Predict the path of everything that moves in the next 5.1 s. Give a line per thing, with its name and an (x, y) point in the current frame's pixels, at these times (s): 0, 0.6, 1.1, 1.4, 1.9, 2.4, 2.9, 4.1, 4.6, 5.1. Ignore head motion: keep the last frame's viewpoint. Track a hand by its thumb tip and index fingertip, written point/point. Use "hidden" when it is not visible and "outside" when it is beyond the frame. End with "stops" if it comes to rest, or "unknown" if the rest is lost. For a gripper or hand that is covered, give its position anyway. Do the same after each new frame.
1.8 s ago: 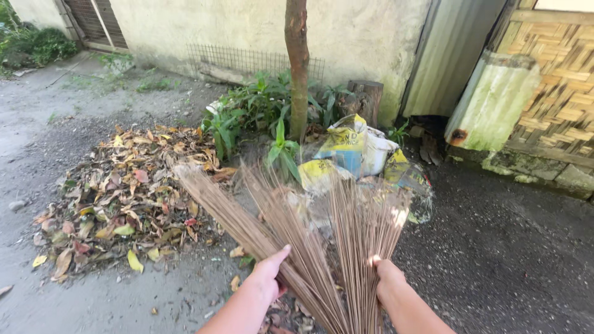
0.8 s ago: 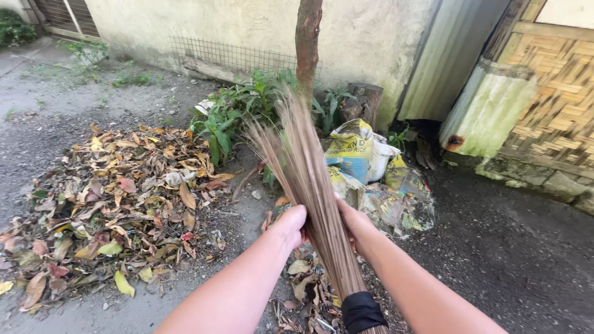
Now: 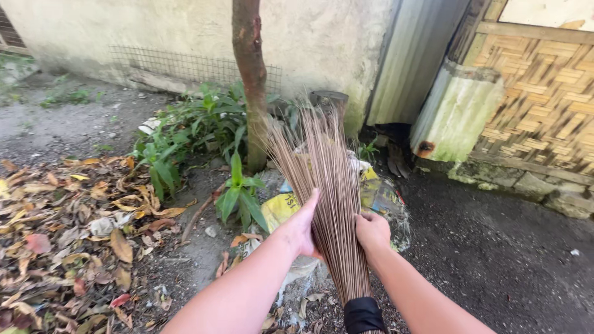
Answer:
stick broom with black band: (340, 232) (330, 165) (324, 130) (337, 102) (361, 97) (350, 98) (331, 117) (311, 114) (326, 113) (306, 115)
left hand: (319, 193)/(340, 220) (323, 148)/(331, 148) (323, 114)/(331, 118) (323, 93)/(331, 104) (331, 108)/(334, 115) (329, 108)/(331, 123) (316, 110)/(317, 118) (300, 110)/(295, 104) (320, 119)/(318, 120) (312, 116)/(314, 128)
right hand: (357, 215)/(358, 217) (330, 147)/(339, 149) (308, 132)/(317, 132) (331, 112)/(334, 112) (356, 108)/(361, 110) (356, 102)/(357, 108) (339, 107)/(343, 112) (313, 114)/(313, 121) (329, 113)/(327, 121) (321, 110)/(314, 120)

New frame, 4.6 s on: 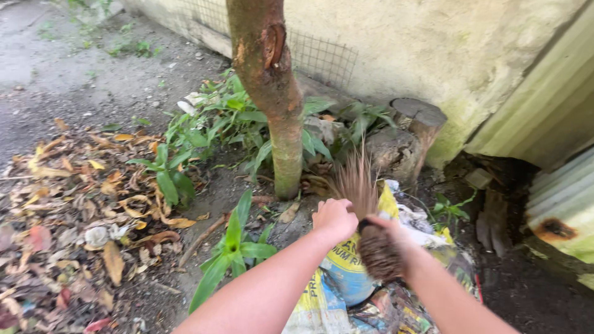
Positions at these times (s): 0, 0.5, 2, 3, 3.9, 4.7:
stick broom with black band: (364, 212) (327, 200) (362, 192) (324, 202) (367, 189) (375, 189)
left hand: (350, 215)/(348, 207) (337, 202)/(339, 213) (356, 199)/(351, 211) (325, 196)/(326, 207) (380, 194)/(386, 204) (390, 186)/(391, 191)
right hand: (368, 214)/(361, 227) (352, 209)/(336, 222) (400, 205)/(383, 221) (344, 205)/(331, 214) (378, 195)/(368, 205) (403, 185)/(394, 200)

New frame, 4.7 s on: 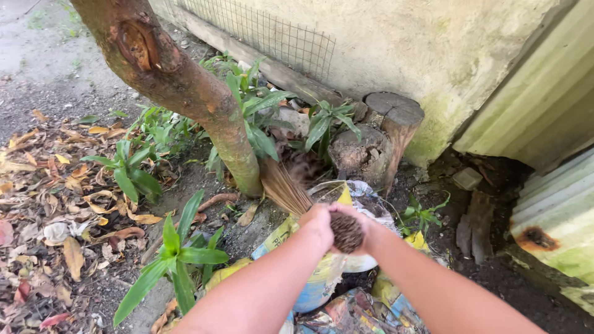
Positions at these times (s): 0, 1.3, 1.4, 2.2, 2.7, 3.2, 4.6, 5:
stick broom with black band: (306, 206) (345, 204) (354, 196) (338, 121) (323, 136) (318, 188) (341, 180) (379, 176)
left hand: (328, 203)/(331, 208) (354, 182)/(363, 193) (365, 173)/(375, 185) (342, 125)/(353, 138) (340, 173)/(294, 143) (334, 191)/(328, 167) (349, 190)/(359, 166) (386, 189)/(402, 164)
right hand: (329, 205)/(321, 221) (391, 188)/(386, 215) (410, 175)/(397, 204) (353, 119)/(360, 115) (355, 95)/(367, 90) (359, 167)/(372, 157) (440, 154)/(410, 157) (506, 152)/(467, 153)

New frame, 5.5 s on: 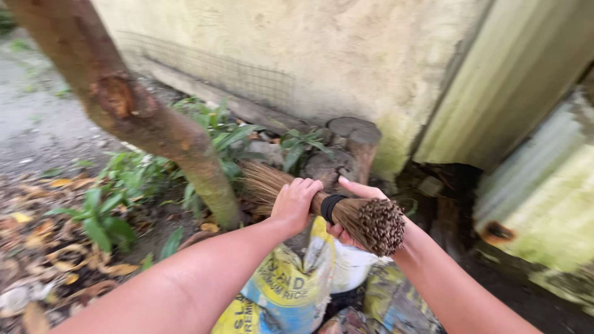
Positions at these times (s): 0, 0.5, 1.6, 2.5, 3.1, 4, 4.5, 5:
stick broom with black band: (308, 197) (260, 194) (287, 213) (273, 197) (264, 201) (284, 204) (280, 195) (272, 192)
left hand: (308, 207)/(319, 189) (247, 219)/(241, 216) (265, 211)/(262, 213) (270, 217)/(266, 221) (269, 192)/(270, 204) (261, 177)/(241, 178) (207, 177)/(204, 140) (169, 170)/(187, 140)
right hand: (344, 186)/(326, 213) (282, 189)/(276, 204) (291, 206)/(293, 218) (302, 196)/(298, 211) (287, 199)/(278, 215) (296, 207)/(294, 219) (304, 200)/(303, 216) (294, 193)/(292, 209)

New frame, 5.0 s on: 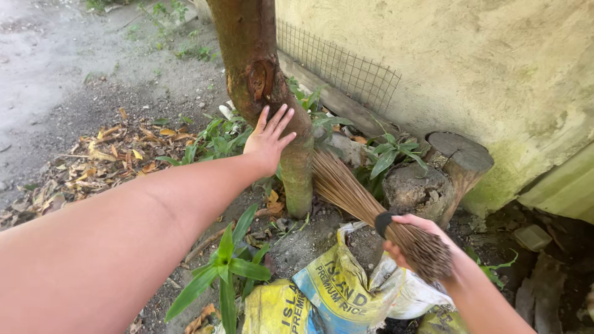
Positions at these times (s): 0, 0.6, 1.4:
stick broom with black band: (369, 209) (351, 214) (398, 208)
left hand: (273, 157)/(296, 132) (261, 162)/(279, 140) (260, 159)/(258, 148)
right hand: (396, 218)/(386, 233) (380, 222)/(369, 236) (431, 223)/(422, 239)

